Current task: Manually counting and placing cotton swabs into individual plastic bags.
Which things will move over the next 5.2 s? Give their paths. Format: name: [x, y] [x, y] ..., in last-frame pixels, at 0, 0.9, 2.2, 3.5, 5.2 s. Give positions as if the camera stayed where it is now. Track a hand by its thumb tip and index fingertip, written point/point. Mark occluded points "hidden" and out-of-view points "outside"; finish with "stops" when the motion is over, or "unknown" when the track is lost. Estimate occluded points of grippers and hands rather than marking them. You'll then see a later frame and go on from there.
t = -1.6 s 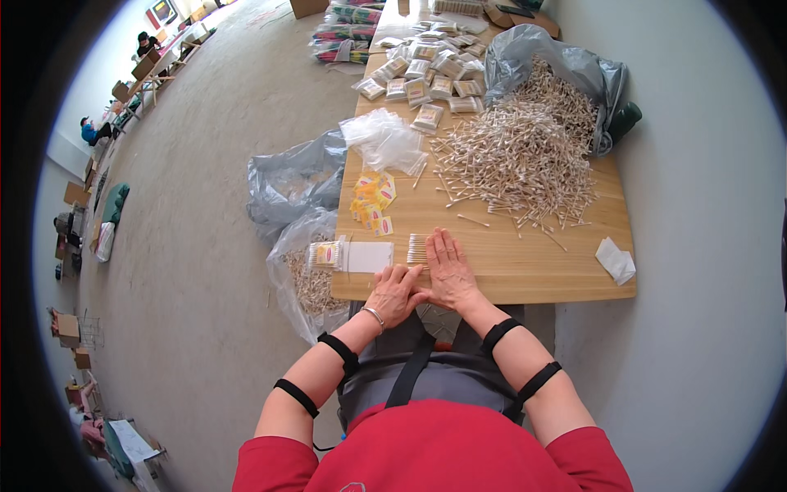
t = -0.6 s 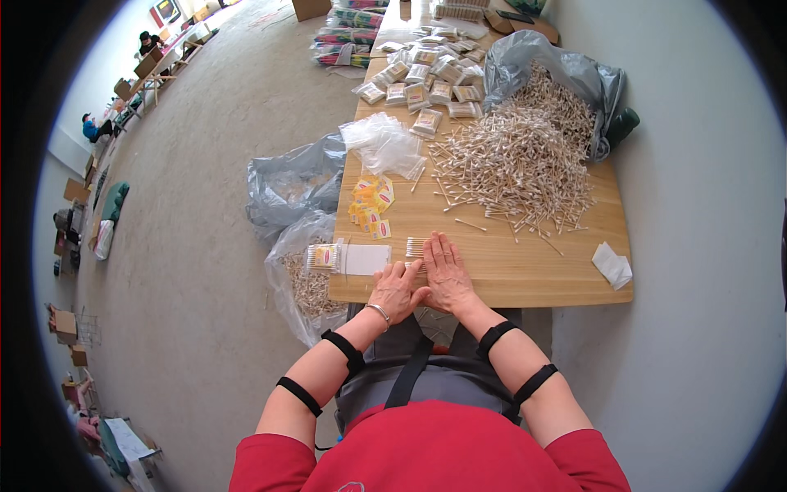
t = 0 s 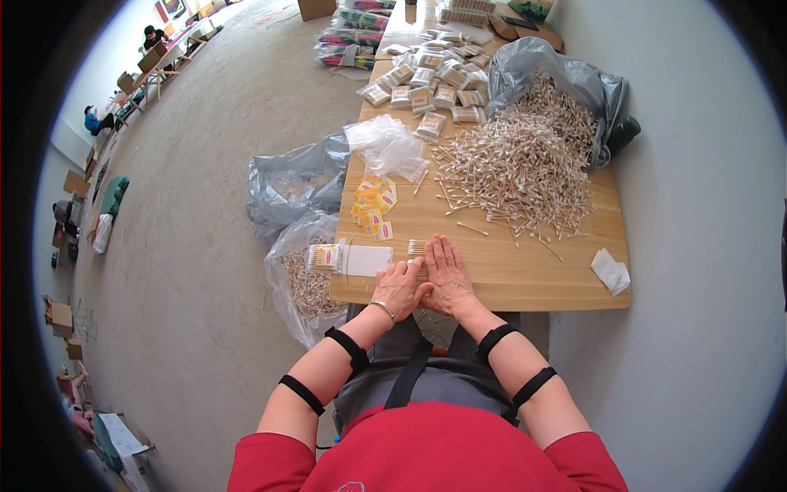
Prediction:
row of cotton swabs: [417, 253] [418, 253] [417, 264] [375, 261] hidden
left hand: [428, 285]/[419, 256] [422, 277]/[418, 247] [406, 244]/[405, 232] [356, 244]/[366, 231] [320, 250]/[325, 242]

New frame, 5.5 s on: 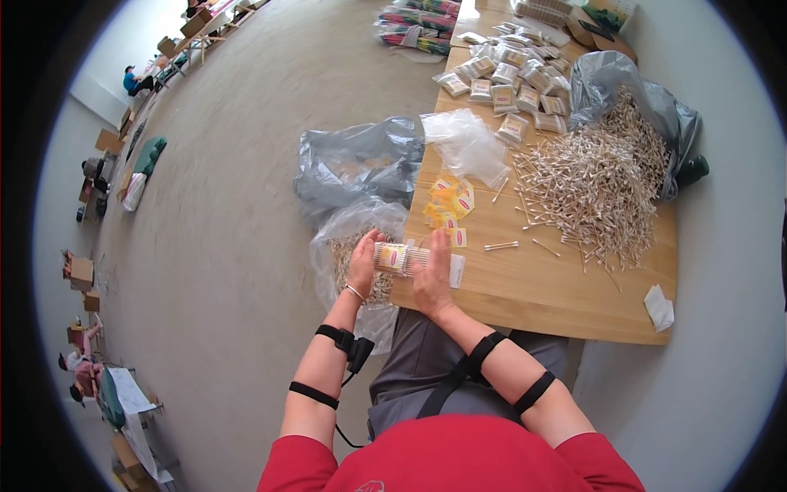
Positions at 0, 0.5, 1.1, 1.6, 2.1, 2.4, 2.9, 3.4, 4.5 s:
left hand: [369, 238]/[377, 230] [373, 236]/[389, 231] [384, 264]/[393, 274] [393, 258]/[394, 263] [402, 255]/[399, 252] [411, 257]/[406, 256] [413, 258]/[407, 257] [417, 260]/[409, 255] [392, 259]/[392, 259]
right hand: [405, 266]/[431, 234] [400, 249]/[410, 225] [402, 254]/[405, 226] [396, 252]/[395, 232] [397, 250]/[394, 235] [401, 250]/[398, 236] [409, 246]/[402, 242] [409, 244]/[400, 244] [396, 248]/[389, 235]

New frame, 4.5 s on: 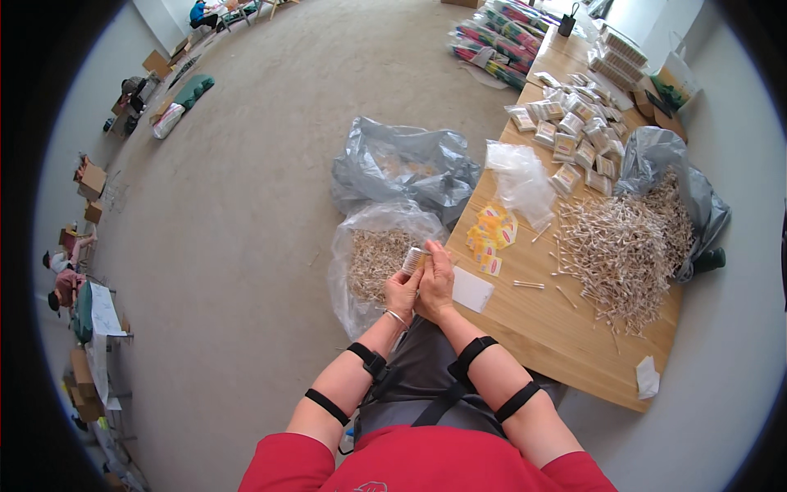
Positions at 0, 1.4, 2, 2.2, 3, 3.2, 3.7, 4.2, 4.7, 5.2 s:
small labelled plastic bag of cotton swabs: [417, 261] [414, 255] [401, 248] [412, 255] [515, 334] [518, 330] [522, 333] [523, 337] [528, 339] [532, 340]
left hand: [422, 266]/[421, 266] [424, 248]/[424, 256] [390, 229]/[393, 232] [414, 244]/[417, 253] [527, 352]/[535, 341] [530, 347]/[537, 338] [531, 349]/[538, 336] [530, 351]/[538, 338] [530, 351]/[534, 340] [535, 353]/[541, 342]
right hand: [430, 257]/[426, 242] [423, 258]/[434, 236] [430, 238]/[447, 224] [440, 239]/[432, 231] [516, 323]/[508, 300] [543, 331]/[542, 313] [535, 347]/[540, 345] [560, 341]/[563, 324] [550, 336]/[550, 335] [549, 340]/[548, 338]

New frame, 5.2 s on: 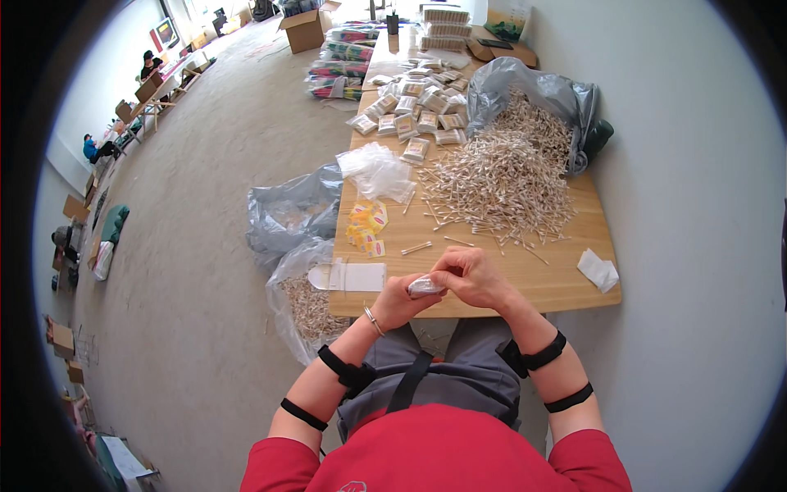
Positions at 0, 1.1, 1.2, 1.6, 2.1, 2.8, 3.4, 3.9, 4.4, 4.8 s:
small labelled plastic bag of cotton swabs: [425, 287] [430, 284] [430, 282] [427, 279] [427, 286] [431, 285] [430, 283] [433, 279] [432, 272] [431, 271]
left hand: [440, 298]/[441, 287] [445, 296]/[441, 286] [445, 295]/[442, 285] [443, 287]/[444, 277] [426, 282]/[422, 281] [423, 283]/[421, 280] [423, 282]/[420, 278] [426, 280]/[424, 275] [422, 278]/[427, 274] [423, 276]/[427, 269]

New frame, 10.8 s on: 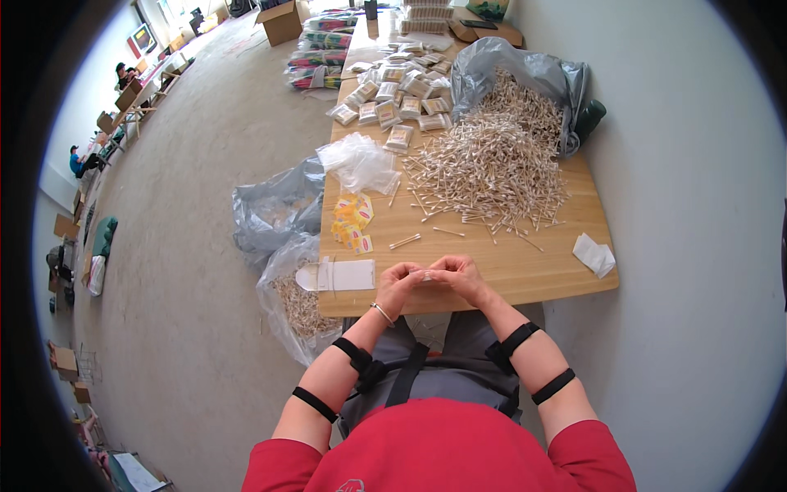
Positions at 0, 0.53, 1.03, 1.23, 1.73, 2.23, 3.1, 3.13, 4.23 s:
left hand: [421, 271]/[422, 271] [416, 279]/[422, 274] [419, 275]/[415, 265] [415, 270]/[414, 264] [414, 266]/[413, 264] [423, 276]/[416, 244] [436, 296]/[436, 274] [434, 298]/[435, 275] [371, 279]/[368, 278]
right hand: [432, 274]/[429, 273] [443, 277]/[435, 267] [434, 273]/[433, 260] [433, 268]/[434, 266] [426, 268]/[427, 266] [434, 250]/[435, 255] [422, 269]/[417, 274] [422, 270]/[418, 275] [396, 184]/[400, 175]

